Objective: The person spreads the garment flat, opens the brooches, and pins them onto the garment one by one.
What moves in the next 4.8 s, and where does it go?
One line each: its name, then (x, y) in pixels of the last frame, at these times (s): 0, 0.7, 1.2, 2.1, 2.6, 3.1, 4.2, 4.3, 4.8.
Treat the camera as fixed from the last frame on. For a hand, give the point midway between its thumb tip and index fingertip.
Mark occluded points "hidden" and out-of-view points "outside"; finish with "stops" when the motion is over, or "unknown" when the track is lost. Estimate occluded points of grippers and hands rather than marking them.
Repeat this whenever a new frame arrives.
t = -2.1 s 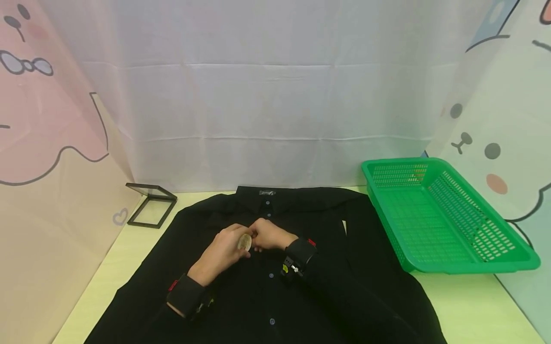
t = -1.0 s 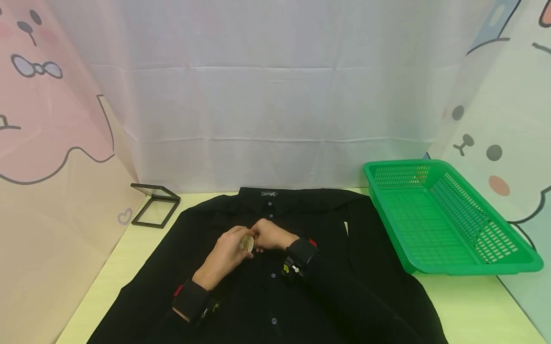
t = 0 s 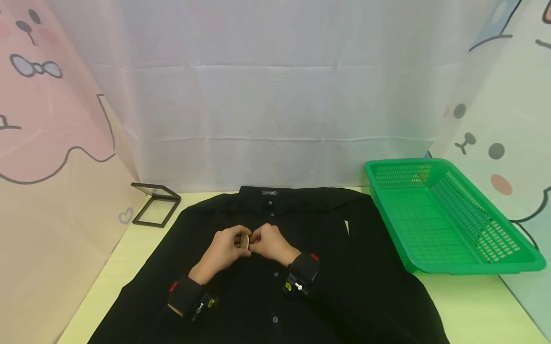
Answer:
left hand: (251, 244) (248, 241) (249, 240) (251, 234) (242, 236) stops

